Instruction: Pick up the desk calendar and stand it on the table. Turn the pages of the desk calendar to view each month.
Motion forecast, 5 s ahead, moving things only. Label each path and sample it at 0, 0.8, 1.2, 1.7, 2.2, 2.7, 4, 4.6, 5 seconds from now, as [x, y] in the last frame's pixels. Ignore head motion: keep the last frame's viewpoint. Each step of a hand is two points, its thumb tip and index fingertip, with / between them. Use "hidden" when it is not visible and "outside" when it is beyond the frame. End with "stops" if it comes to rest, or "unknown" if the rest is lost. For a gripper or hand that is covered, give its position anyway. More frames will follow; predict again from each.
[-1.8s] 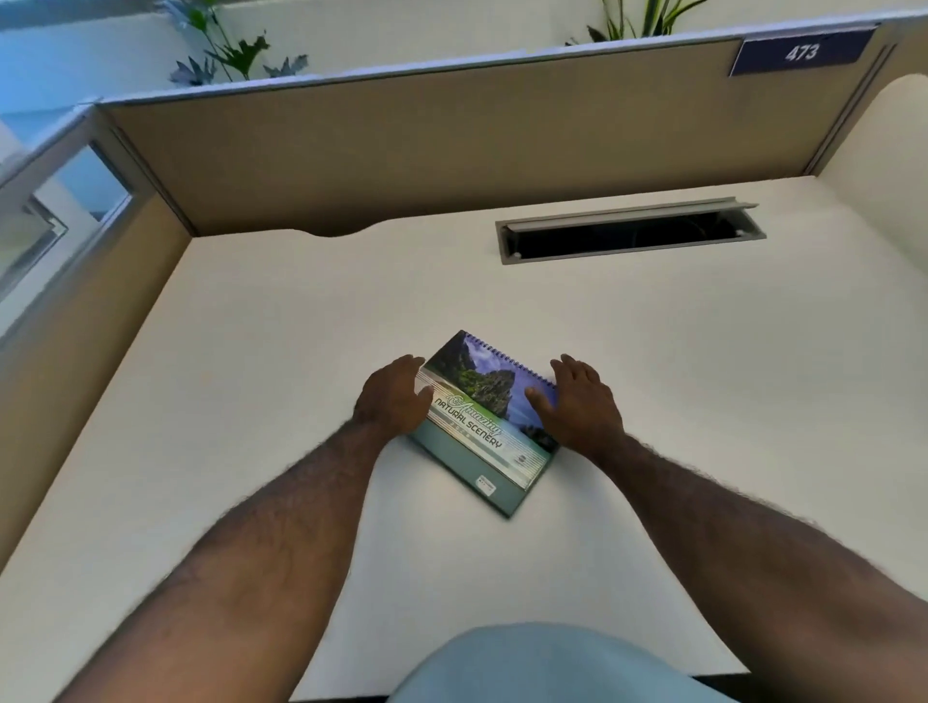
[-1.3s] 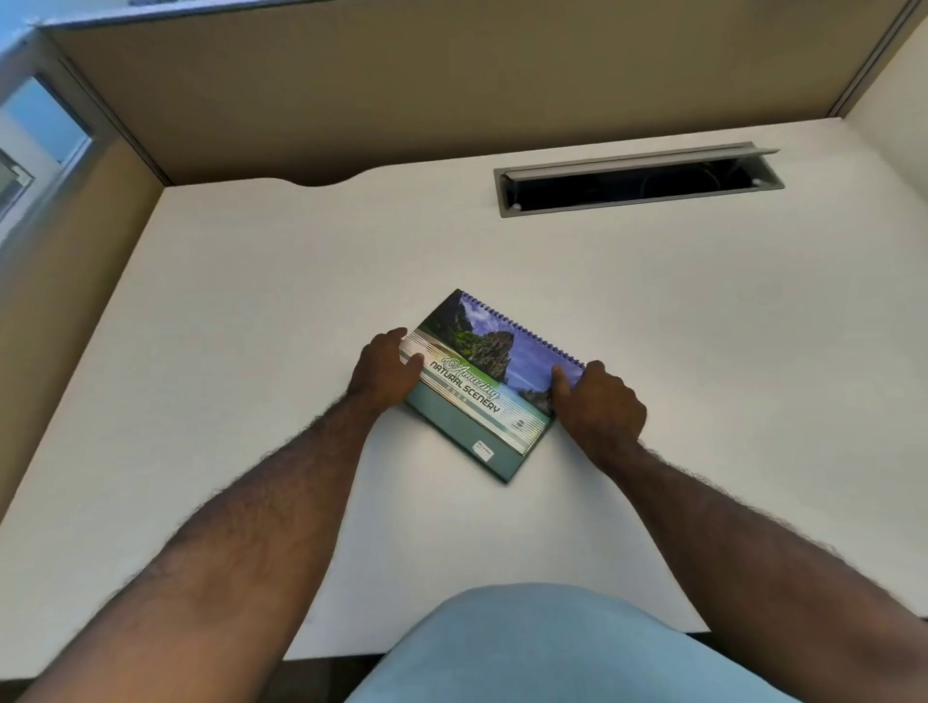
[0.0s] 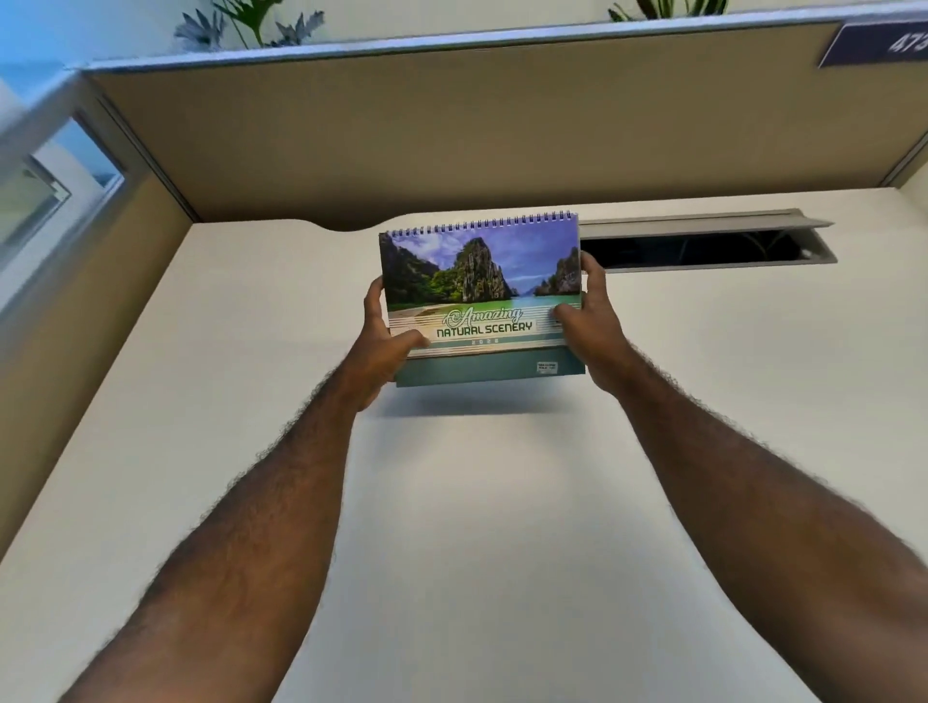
spiral-bound desk calendar: [483, 302] [445, 213] stops
left hand: [430, 342]/[388, 280] [413, 256]/[370, 197] [405, 272]/[369, 220] [404, 283]/[376, 256] [402, 286]/[376, 258] [402, 288]/[373, 250] [404, 285]/[386, 266] stops
right hand: [559, 317]/[573, 258] [517, 239]/[527, 187] [514, 231]/[521, 204] [502, 245]/[522, 230] [505, 243]/[528, 248] [524, 235]/[528, 245] [514, 212]/[528, 215] [487, 249]/[522, 239] [505, 227]/[501, 238]

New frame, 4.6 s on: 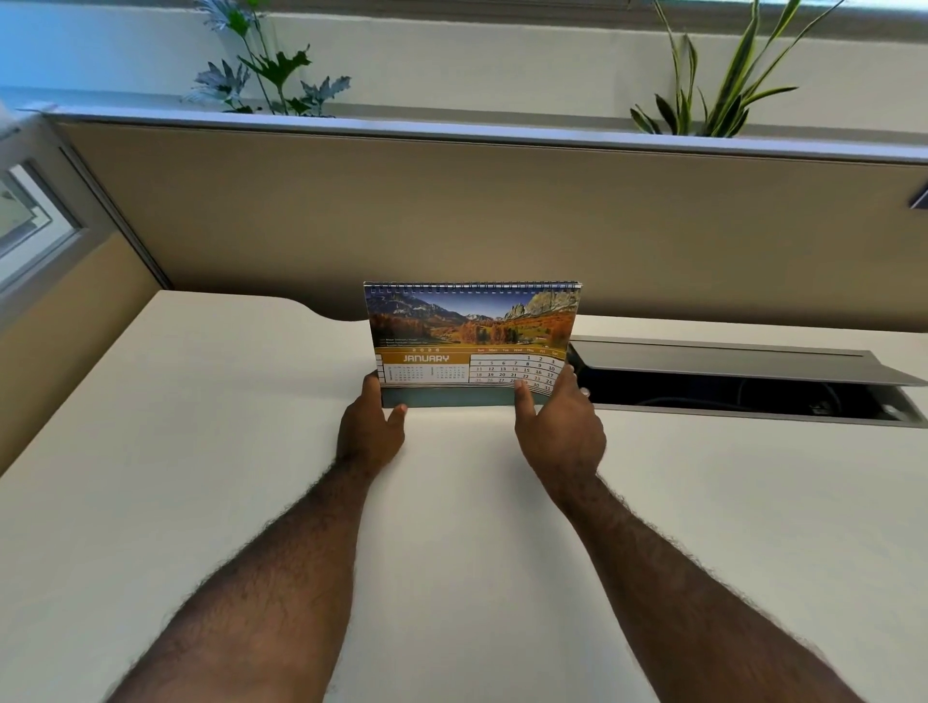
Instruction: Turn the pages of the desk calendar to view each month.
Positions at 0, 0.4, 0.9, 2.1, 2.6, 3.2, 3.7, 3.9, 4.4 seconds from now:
right hand: [518, 381]/[559, 369] [547, 365]/[542, 379] [647, 191]/[563, 218] [553, 375]/[563, 383] [663, 244]/[583, 276] [597, 268]/[573, 277] [521, 383]/[547, 364] [552, 374]/[566, 385] [650, 286]/[573, 301]

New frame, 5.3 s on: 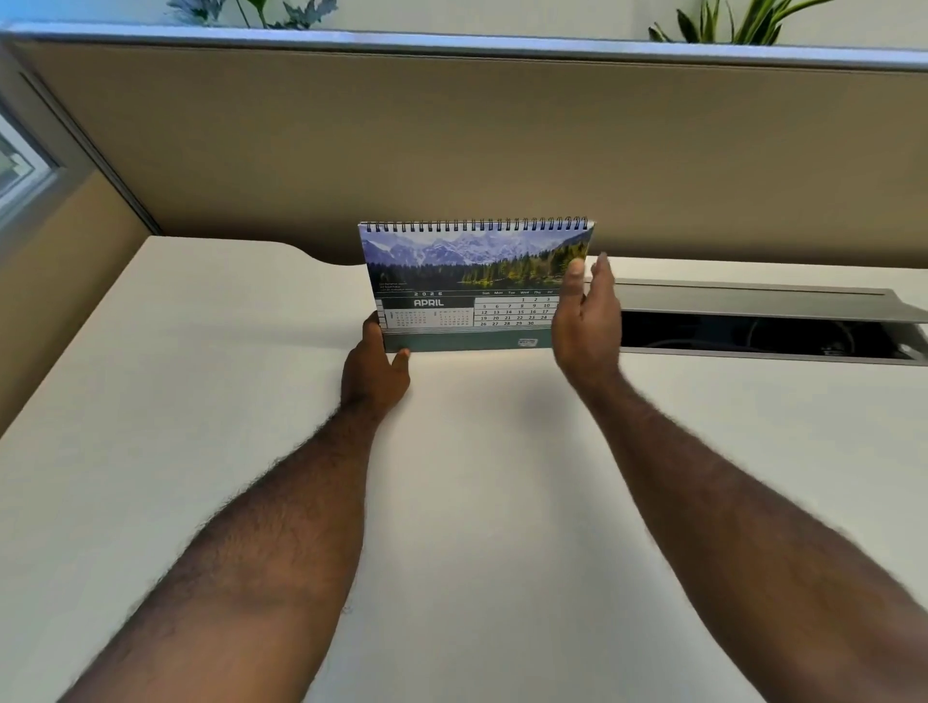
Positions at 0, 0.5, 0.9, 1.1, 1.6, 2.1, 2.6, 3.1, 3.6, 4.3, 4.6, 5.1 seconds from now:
right hand: [574, 267]/[595, 263] [528, 313]/[573, 290] [543, 304]/[573, 301] [566, 302]/[572, 319] [590, 301]/[578, 311] [612, 194]/[590, 213] [662, 93]/[587, 133] [601, 227]/[580, 243] [549, 318]/[568, 315] [590, 272]/[566, 281] [721, 101]/[587, 147] [623, 201]/[545, 245]

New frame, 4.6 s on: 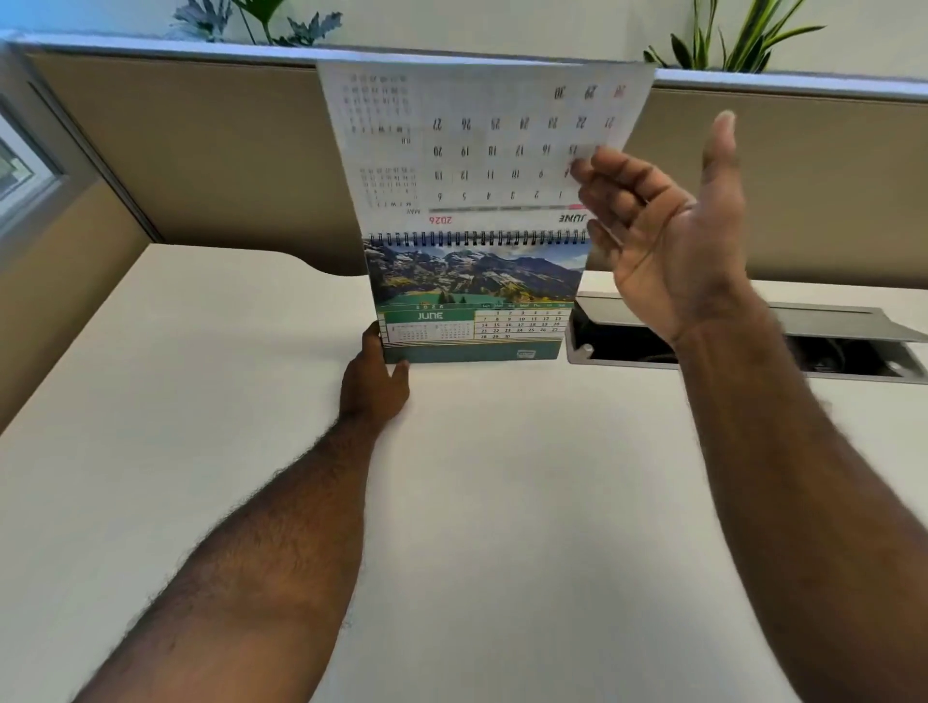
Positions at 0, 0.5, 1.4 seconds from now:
left hand: [406, 362]/[380, 326] [405, 361]/[381, 329] [430, 433]/[389, 399]
right hand: [716, 128]/[587, 168] [621, 220]/[544, 260] [588, 317]/[587, 329]

